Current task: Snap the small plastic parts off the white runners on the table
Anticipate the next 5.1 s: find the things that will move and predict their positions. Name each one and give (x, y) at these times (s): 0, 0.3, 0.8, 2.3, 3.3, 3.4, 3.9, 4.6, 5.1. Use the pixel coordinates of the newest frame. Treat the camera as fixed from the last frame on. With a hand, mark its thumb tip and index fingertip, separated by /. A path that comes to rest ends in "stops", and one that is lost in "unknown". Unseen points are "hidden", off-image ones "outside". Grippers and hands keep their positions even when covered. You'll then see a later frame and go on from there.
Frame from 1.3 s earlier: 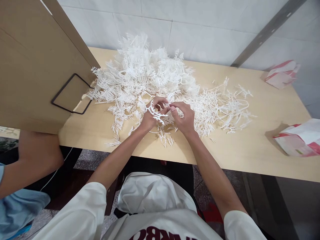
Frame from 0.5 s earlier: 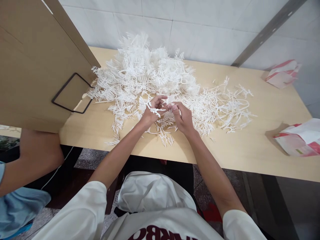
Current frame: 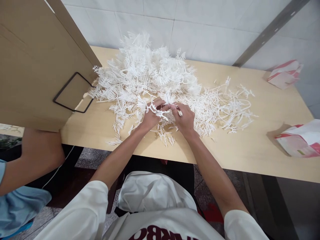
white branched plastic runner: (159, 110) (162, 116) (161, 113) (161, 118) (159, 119) (161, 120) (158, 113) (170, 117) (149, 103)
left hand: (173, 106)/(166, 111) (177, 111)/(169, 116) (176, 112)/(170, 115) (171, 111)/(168, 113) (170, 113)/(169, 114) (172, 112)/(169, 113) (170, 101)/(168, 105) (172, 114)/(170, 112) (157, 93)/(155, 97)
right hand: (172, 107)/(171, 107) (175, 107)/(176, 112) (173, 107)/(174, 113) (174, 108)/(174, 114) (177, 113)/(178, 118) (179, 110)/(179, 113) (170, 108)/(169, 105) (171, 113)/(171, 114) (181, 106)/(177, 104)

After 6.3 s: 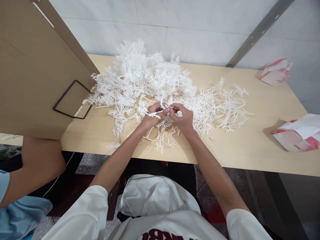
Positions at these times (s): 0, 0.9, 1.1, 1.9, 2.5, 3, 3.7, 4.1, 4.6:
white branched plastic runner: (155, 112) (158, 116) (158, 118) (157, 115) (158, 115) (159, 118) (157, 115) stops
right hand: (171, 110)/(169, 108) (176, 105)/(173, 102) (169, 108)/(167, 106) (168, 109)/(167, 108) (171, 108)/(171, 107) (170, 109)/(170, 109) (169, 108)/(167, 106) (177, 101)/(174, 105) (164, 111)/(167, 103)

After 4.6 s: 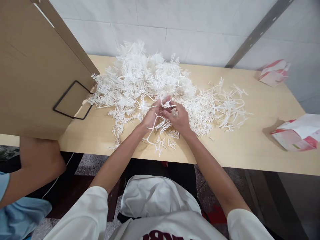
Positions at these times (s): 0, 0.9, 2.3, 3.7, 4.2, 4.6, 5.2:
white branched plastic runner: (159, 115) (157, 116) (153, 109) (157, 109) (159, 114) (160, 117) (162, 120)
left hand: (161, 98)/(172, 98) (166, 107)/(165, 109) (159, 106)/(159, 104) (168, 106)/(163, 107) (171, 111)/(171, 109) (173, 114)/(172, 112) (176, 116)/(168, 117)
right hand: (165, 111)/(168, 103) (181, 101)/(179, 97) (194, 99)/(205, 88) (175, 108)/(172, 105) (173, 107)/(171, 104) (171, 108)/(169, 103) (173, 106)/(174, 108)

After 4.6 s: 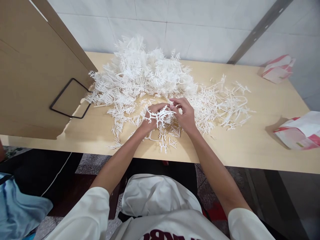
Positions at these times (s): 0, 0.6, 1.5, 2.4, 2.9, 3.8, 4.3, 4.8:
white branched plastic runner: (160, 115) (162, 118) (159, 114) (158, 112) (158, 122) (160, 109) (160, 111) (165, 113)
left hand: (174, 112)/(173, 110) (177, 114)/(169, 115) (174, 111)/(168, 114) (169, 106)/(166, 101) (174, 119)/(180, 105) (172, 108)/(172, 103) (172, 110)/(171, 110) (172, 110)/(170, 108)
right hand: (171, 106)/(169, 101) (173, 104)/(174, 106) (169, 107)/(170, 109) (173, 103)/(174, 100) (183, 98)/(183, 97) (174, 106)/(170, 104) (170, 108)/(168, 105) (171, 108)/(170, 108)

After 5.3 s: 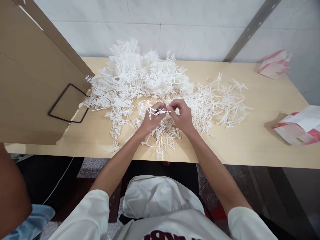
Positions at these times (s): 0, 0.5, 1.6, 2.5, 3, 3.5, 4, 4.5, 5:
white branched plastic runner: (158, 111) (157, 109) (152, 109) (160, 113) (151, 108) (155, 110) (161, 116) (156, 113) (153, 108)
left hand: (168, 110)/(167, 109) (168, 108)/(166, 111) (165, 105)/(162, 109) (167, 112)/(166, 112) (162, 103)/(161, 106) (165, 106)/(165, 107) (167, 111)/(165, 113) (168, 111)/(163, 113) (162, 105)/(163, 106)
right hand: (169, 107)/(171, 106) (169, 103)/(173, 104) (174, 102)/(174, 107) (167, 108)/(165, 109) (177, 102)/(175, 104) (167, 108)/(166, 107) (169, 110)/(166, 111) (171, 110)/(170, 114) (168, 107)/(163, 105)

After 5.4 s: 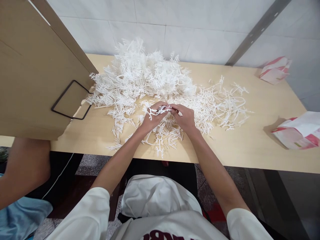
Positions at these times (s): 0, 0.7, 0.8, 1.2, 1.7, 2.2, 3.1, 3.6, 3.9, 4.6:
white branched plastic runner: (158, 111) (161, 114) (161, 114) (161, 114) (157, 110) (162, 119) (162, 112) (155, 108) (157, 108) (158, 113)
left hand: (170, 109)/(169, 108) (172, 114)/(169, 115) (172, 113)/(169, 115) (172, 113)/(169, 115) (169, 108)/(168, 109) (171, 118)/(170, 117) (160, 99)/(170, 104) (166, 102)/(166, 110) (169, 106)/(164, 103) (171, 108)/(167, 109)
right hand: (169, 109)/(167, 107) (172, 116)/(174, 120) (172, 116)/(175, 120) (174, 117)/(178, 121) (174, 106)/(171, 108) (173, 115)/(174, 118) (170, 110)/(168, 103) (177, 108)/(176, 106) (172, 113)/(170, 112) (171, 108)/(172, 101)

